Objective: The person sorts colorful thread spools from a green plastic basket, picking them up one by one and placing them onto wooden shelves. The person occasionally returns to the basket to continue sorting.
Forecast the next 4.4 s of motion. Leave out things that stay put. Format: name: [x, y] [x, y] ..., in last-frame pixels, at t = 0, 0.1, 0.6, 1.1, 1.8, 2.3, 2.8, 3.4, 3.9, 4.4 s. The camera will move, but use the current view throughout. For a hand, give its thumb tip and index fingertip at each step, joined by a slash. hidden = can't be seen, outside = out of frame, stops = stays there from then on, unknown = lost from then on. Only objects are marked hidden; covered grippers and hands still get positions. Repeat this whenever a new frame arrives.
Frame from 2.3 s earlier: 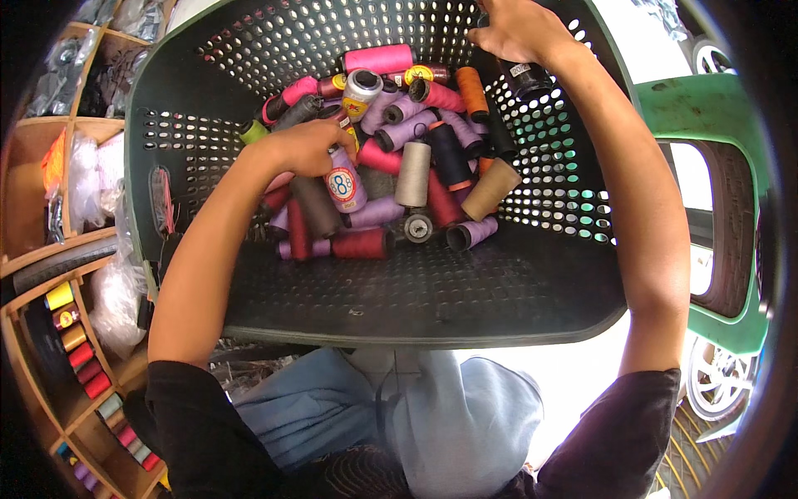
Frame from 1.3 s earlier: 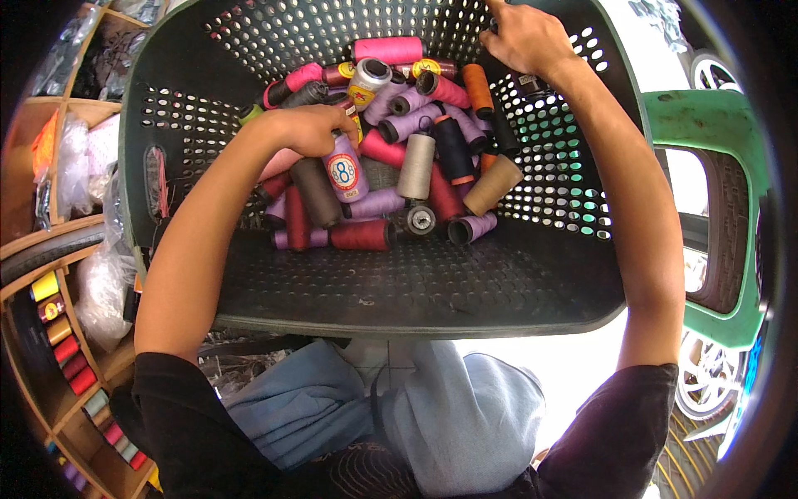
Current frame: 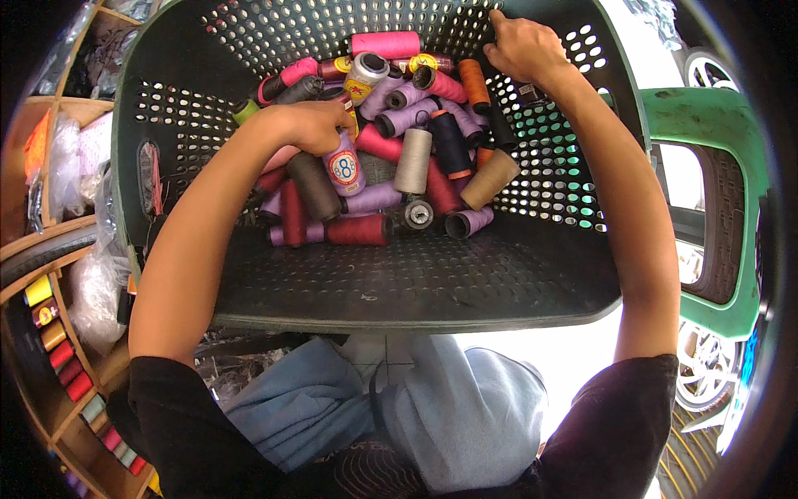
black plastic-wrapped thread spool: [527, 91] [528, 91] [522, 94] [514, 90] [488, 88] [494, 84] [477, 83] [464, 71] stops
maroon thread spool with yellow label: [347, 115] [347, 115] [347, 115] [347, 115] [347, 115] [347, 115] [347, 115] [347, 115] [350, 138] [367, 108]
dark gray-brown thread spool: [314, 186] [314, 186] [314, 186] [314, 186] [322, 177] [342, 183] [296, 134] [284, 115] [276, 101] [276, 101]
lavender thread spool with number 8 label: [344, 163] [344, 163] [367, 151] [373, 153] [370, 155] [370, 155] [370, 155] [370, 155] [370, 155] [383, 172]
left hand: [332, 147]/[350, 139] [330, 149]/[350, 136] [363, 143]/[329, 134] [362, 132]/[332, 131] [323, 154]/[326, 140] [319, 197]/[326, 163] [268, 128]/[285, 101] [309, 122]/[311, 80] [344, 136]/[381, 104] [367, 171]/[394, 156]
right hand: [492, 45]/[502, 24] [490, 45]/[502, 24] [479, 49]/[482, 18] [472, 47]/[478, 33] [450, 40]/[472, 19] [456, 45]/[475, 30] [461, 43]/[473, 26] [476, 77]/[465, 43] [466, 57]/[463, 43] [462, 59]/[473, 46]

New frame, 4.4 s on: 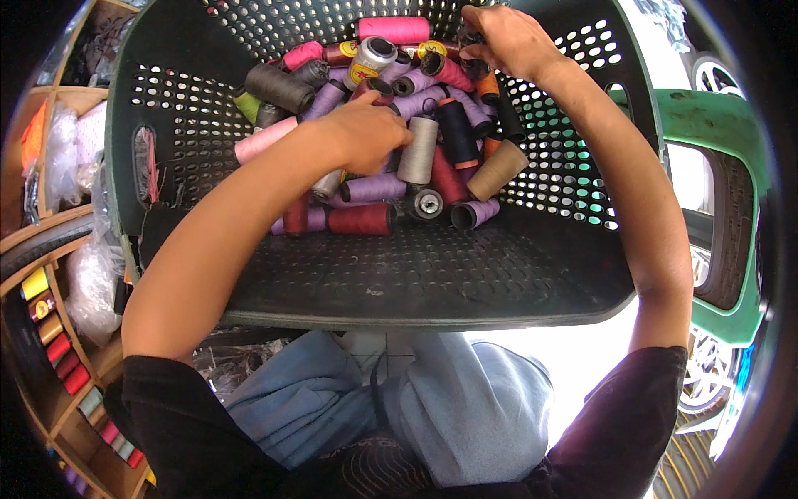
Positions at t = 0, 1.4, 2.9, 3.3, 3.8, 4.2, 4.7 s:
black plastic-wrapped thread spool: [473, 57] [462, 82] [487, 53] [484, 47] [472, 42] [463, 37] [92, 107]
maroon thread spool with yellow label: [372, 94] [353, 113] [366, 84] [308, 109] [313, 107] [335, 89] [60, 425]
lavender thread spool with number 8 label: [387, 160] [363, 158] [363, 158] [363, 158] [363, 158] [363, 158] hidden
left hand: [371, 158]/[398, 144] [343, 118]/[356, 89] [334, 92]/[352, 56] [288, 107]/[296, 82] [301, 110]/[294, 76] [291, 101]/[291, 36] [84, 425]/[49, 404]
right hand: [471, 47]/[482, 33] [463, 68]/[469, 59] [487, 39]/[507, 30] [489, 34]/outside [475, 39]/[482, 20] [466, 48]/[474, 21] unknown

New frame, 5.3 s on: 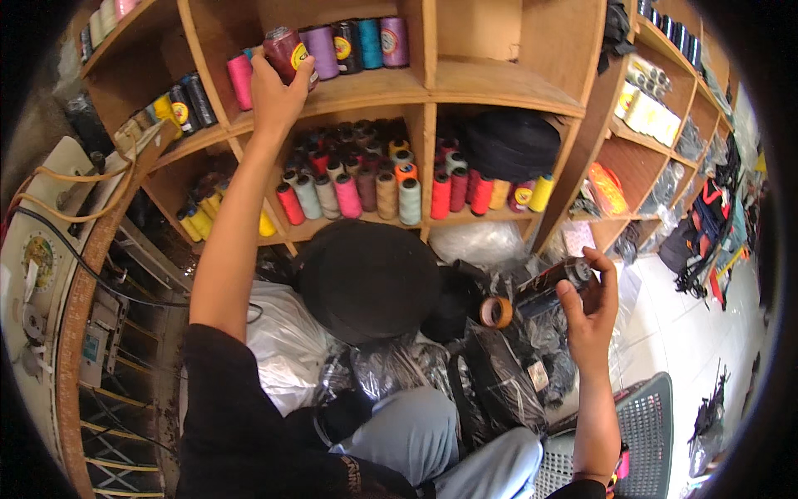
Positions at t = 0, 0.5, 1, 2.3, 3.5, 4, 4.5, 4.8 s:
black plastic-wrapped thread spool: [551, 288] [494, 201] [492, 186] [358, 58] [327, 66] [317, 69] hidden hidden
left hand: [314, 59]/[273, 46] [322, 62]/[271, 48] [322, 69]/[282, 54] [311, 75]/[304, 87] [315, 83]/[308, 84] [292, 90]/[289, 87] [405, 137]/[395, 125] [601, 451]/[613, 452]
right hand: [560, 284]/[585, 252] [495, 187]/[515, 156] [500, 167]/[504, 143] [350, 64]/[378, 33] [356, 87]/[354, 77] [493, 339]/[497, 320] [613, 461]/[624, 453] outside/[576, 478]

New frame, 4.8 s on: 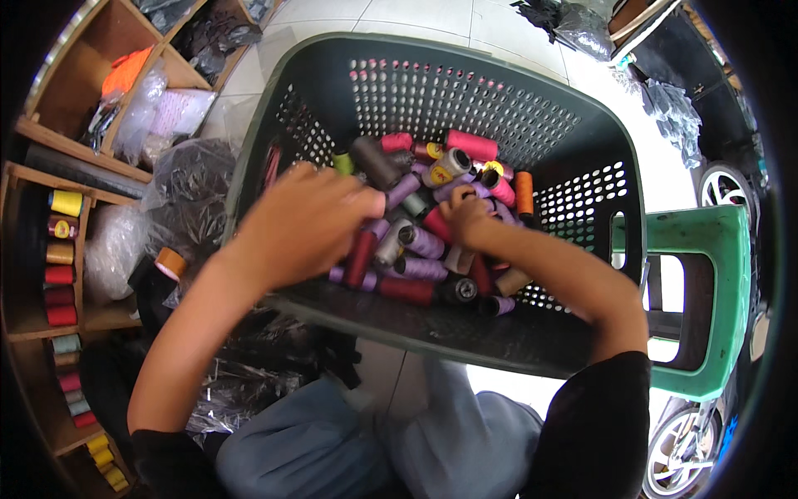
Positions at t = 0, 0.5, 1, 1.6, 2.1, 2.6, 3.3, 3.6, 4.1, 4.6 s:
dark gray-brown thread spool: [375, 163] [375, 163] [397, 180] [394, 167] stops
pale pink thread spool: [368, 203] [361, 217] [355, 204] [380, 189] [370, 175] [378, 171] [365, 153] [353, 143] [379, 135] [389, 142]
left hand: [341, 224]/[361, 198] [356, 234]/[362, 201] [381, 204]/[391, 175] [368, 196]/[368, 165] [354, 170]/[369, 145] [344, 174]/[368, 148] [363, 178]/[360, 152] [352, 163]/[347, 137] [383, 149]/[389, 129] [406, 154]/[399, 140]
right hand: [465, 260]/[452, 213] [431, 208]/[428, 201] [433, 214]/[431, 206] [417, 226]/[417, 214] [392, 272]/[384, 245] [383, 203]/[394, 183] [389, 167]/[387, 167] [395, 157]/[390, 173] [397, 168]/[386, 184] [403, 159]/[393, 169]

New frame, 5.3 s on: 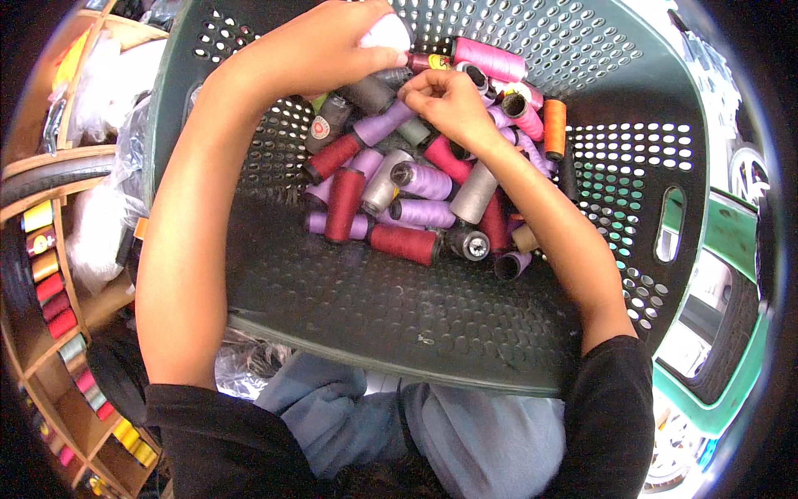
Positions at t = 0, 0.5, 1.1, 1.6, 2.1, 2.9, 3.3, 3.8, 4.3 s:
dark gray-brown thread spool: [369, 94] [369, 94] [369, 94] [369, 94] [369, 94] [369, 94] [370, 92] [370, 90] [365, 75]
pale pink thread spool: [382, 39] [381, 38] [378, 43] [370, 45] [371, 49] [329, 114] [343, 152] [371, 182] [379, 180]
dark red thread spool: [343, 205] [343, 205] [343, 205] [343, 184] [412, 131] [458, 119] stops
left hand: [393, 57]/[374, 35] [387, 63]/[379, 32] [385, 62]/[382, 33] [369, 68]/[374, 29] [362, 69]/[374, 28] [349, 128]/[339, 76] [395, 129]/[369, 101] [329, 96]/[326, 97] [335, 119]/[331, 118]
right hand: [402, 92]/[401, 94] [375, 145]/[374, 141] [362, 179]/[357, 163] [358, 190]/[356, 162] [437, 124]/[434, 107] [369, 213]/[377, 176] [359, 143]/[349, 108] [362, 174]/[382, 134] [381, 144]/[388, 94]

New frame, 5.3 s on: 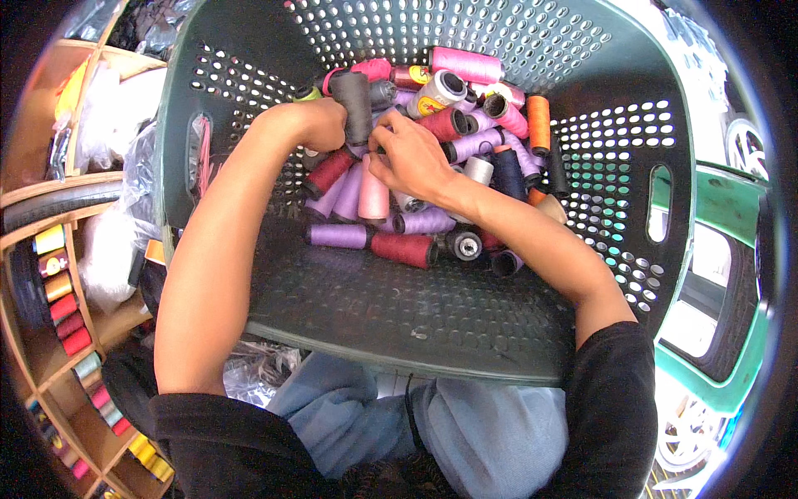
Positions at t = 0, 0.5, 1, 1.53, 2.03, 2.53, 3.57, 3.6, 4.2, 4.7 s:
dark gray-brown thread spool: [353, 106] [358, 102] [378, 98] [377, 99] [377, 99] [377, 99] [401, 97] [401, 96] [386, 92] [392, 161]
left hand: [324, 142]/[328, 138] [319, 113]/[325, 92] [306, 132]/[331, 111] [313, 133]/[327, 104] [308, 130]/[322, 111] [308, 128]/[324, 108] [311, 129]/[324, 117] stops
right hand: [377, 162]/[369, 133] [374, 165]/[349, 127] [376, 161]/[364, 131] [374, 163]/[362, 133] [374, 161]/[362, 131] [375, 160]/[362, 133] [398, 137]/[379, 111] [397, 136]/[379, 110] [387, 124]/[392, 93] [388, 127]/[393, 119]

